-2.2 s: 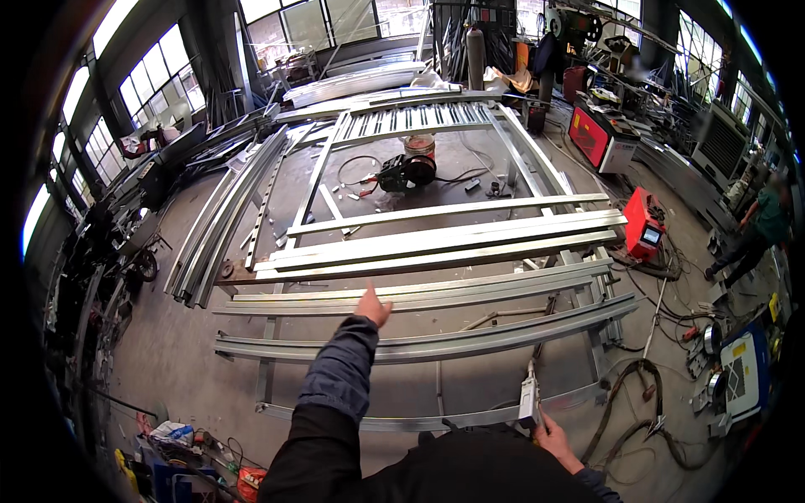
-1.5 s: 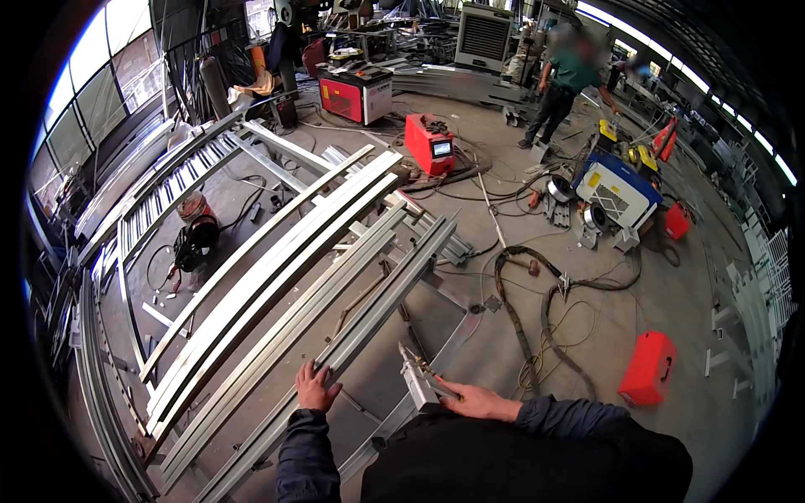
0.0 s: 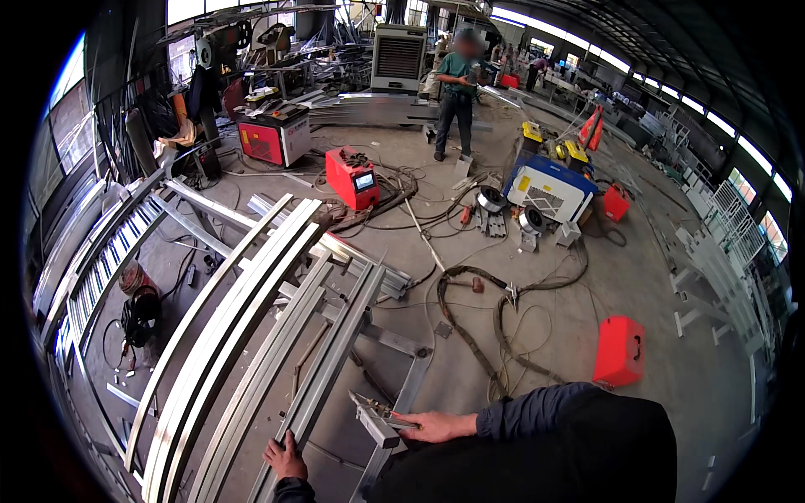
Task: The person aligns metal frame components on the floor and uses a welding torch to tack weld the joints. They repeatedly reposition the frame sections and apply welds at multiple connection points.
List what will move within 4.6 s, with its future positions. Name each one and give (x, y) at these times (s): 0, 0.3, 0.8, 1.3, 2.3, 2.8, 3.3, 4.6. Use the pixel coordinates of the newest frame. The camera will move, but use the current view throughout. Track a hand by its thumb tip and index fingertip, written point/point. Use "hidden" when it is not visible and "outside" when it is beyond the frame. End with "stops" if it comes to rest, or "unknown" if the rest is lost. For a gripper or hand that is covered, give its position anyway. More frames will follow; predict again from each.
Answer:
silver handheld welding gun: (377, 424) (376, 428) (370, 397) (384, 348) (365, 380) (349, 381) stops
left hand: (294, 451)/(287, 433) (296, 453)/(288, 432) (298, 456)/(287, 435) (307, 461)/(287, 437) (322, 421)/(285, 405) (322, 408)/(290, 398) (322, 408)/(308, 394) (322, 410)/(291, 391)
right hand: (400, 434)/(395, 416) (399, 438)/(392, 419) (394, 403)/(386, 388) (411, 350)/(399, 341) (390, 384)/(373, 375) (373, 377)/(358, 370) (369, 376)/(358, 372) (364, 372)/(359, 370)

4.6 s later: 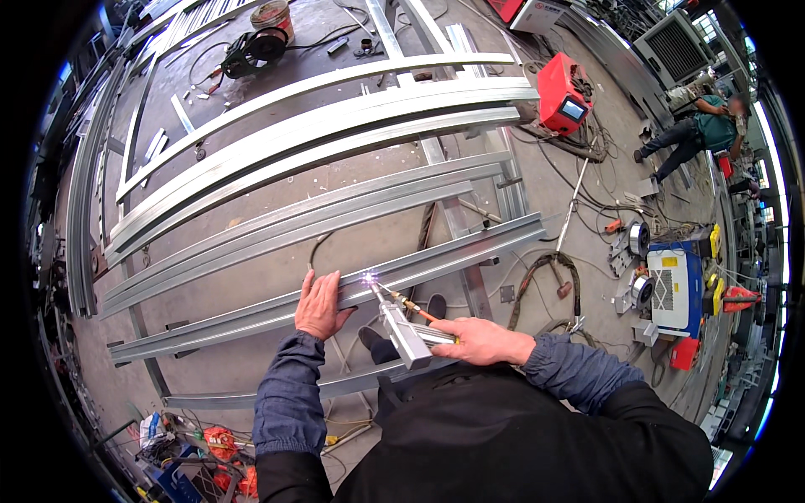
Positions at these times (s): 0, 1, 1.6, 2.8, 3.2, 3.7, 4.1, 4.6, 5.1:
silver handheld welding gun: (404, 333) (409, 332) (413, 331) (461, 280) (417, 250) (412, 235) (414, 236) stops
right hand: (435, 351)/(430, 329) (440, 351)/(434, 329) (443, 349)/(436, 325) (499, 292)/(485, 296) (443, 239)/(450, 257) (435, 220)/(457, 241) (437, 221)/(456, 243) (440, 222)/(448, 244) (443, 225)/(455, 240)

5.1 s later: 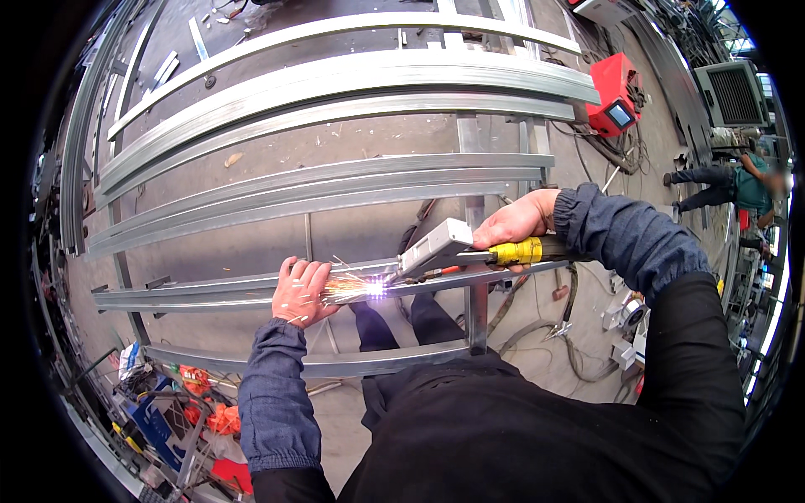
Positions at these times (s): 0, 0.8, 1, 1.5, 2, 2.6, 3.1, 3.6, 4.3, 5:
silver handheld welding gun: (435, 249) (477, 268) (511, 299) (544, 373) (589, 334) (587, 316) stops
left hand: (337, 301)/(328, 267) (335, 301)/(326, 265) (337, 301)/(327, 266) (365, 309)/(364, 274) (531, 292)/(534, 264) (534, 272)/(542, 245) (530, 274)/(531, 241) stops
right hand: (468, 245)/(476, 263) (515, 272)/(507, 284) (539, 321)/(517, 309) (555, 400)/(557, 369) (599, 360)/(595, 331) (603, 337)/(592, 314) (604, 332)/(591, 314) stops

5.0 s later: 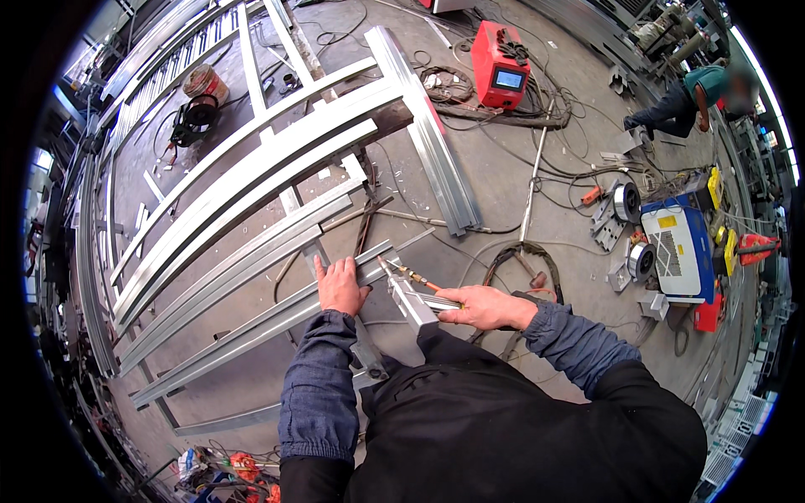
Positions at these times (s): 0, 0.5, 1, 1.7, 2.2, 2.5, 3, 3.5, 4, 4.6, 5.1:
silver handheld welding gun: (411, 303) (411, 302) (414, 301) (424, 304) (438, 278) (422, 260) (394, 216) (402, 200) (395, 200) (400, 200) (403, 198)
left hand: (366, 289)/(350, 260) (366, 289)/(350, 260) (367, 288)/(349, 259) (366, 289)/(348, 259) (474, 379)/(475, 336) (502, 362)/(503, 339) (446, 295)/(435, 279) (399, 300)/(362, 281) (400, 303)/(362, 283) unknown
right hand: (441, 317)/(435, 302) (442, 318)/(437, 303) (443, 317)/(438, 303) (453, 318)/(443, 297) (458, 324)/(436, 293) (398, 348)/(383, 282) (405, 236)/(391, 217) (418, 205)/(408, 208) (412, 206)/(404, 207) (417, 205)/(405, 208) (423, 203)/(408, 206)

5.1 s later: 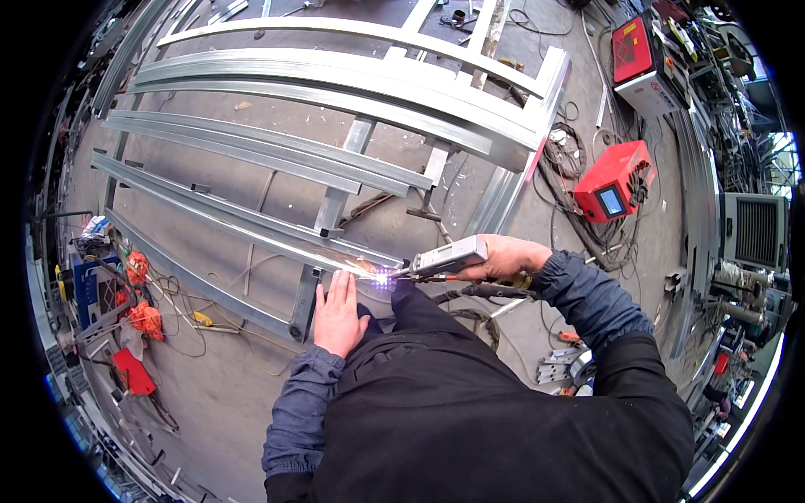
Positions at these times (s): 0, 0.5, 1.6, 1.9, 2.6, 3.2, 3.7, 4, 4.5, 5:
silver handheld welding gun: (449, 257) (452, 259) (268, 278) (281, 245) (292, 258) (292, 273) stops
long galvanized steel channel rail: (218, 215) (218, 215) (218, 215) (218, 215) (218, 215) (218, 215) (218, 215) (253, 219) (281, 221) (280, 220)
left hand: (367, 319)/(350, 275) (367, 318)/(350, 274) (274, 394)/(270, 389) (262, 425)/(261, 423) (204, 381)/(203, 372) (164, 284)/(168, 275) (178, 257)/(187, 243) (242, 249)/(258, 221) (278, 252)/(296, 218) (278, 250)/(289, 224)
right hand: (459, 280)/(446, 264) (464, 282)/(452, 267) (244, 322)/(233, 300) (256, 279)/(255, 262) (286, 291)/(290, 271) (282, 302)/(287, 297) (273, 300)/(282, 294) (376, 300)/(378, 287) (397, 281)/(388, 241) (398, 277)/(392, 252)

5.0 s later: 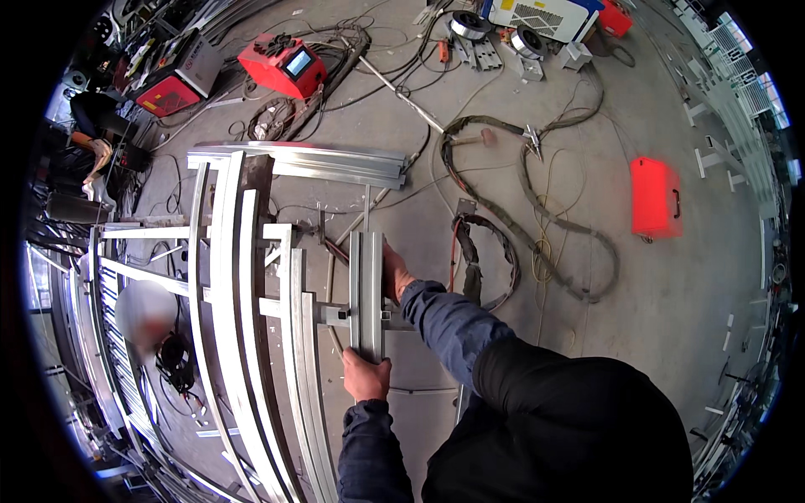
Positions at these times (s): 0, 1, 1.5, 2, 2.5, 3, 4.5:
long galvanized steel channel rail: (366, 365) (365, 360) (369, 367) (356, 382) (362, 431) outside outside
left hand: (386, 360)/(356, 354) (386, 358)/(356, 355) (388, 360)/(359, 355) (375, 378)/(343, 373) (386, 411)/(346, 400) outside outside
right hand: (382, 234)/(361, 248) (373, 247)/(356, 258) (376, 244)/(361, 255) (371, 246)/(361, 256) (406, 419)/(382, 409) (391, 480)/(336, 445) (398, 433)/(371, 426)

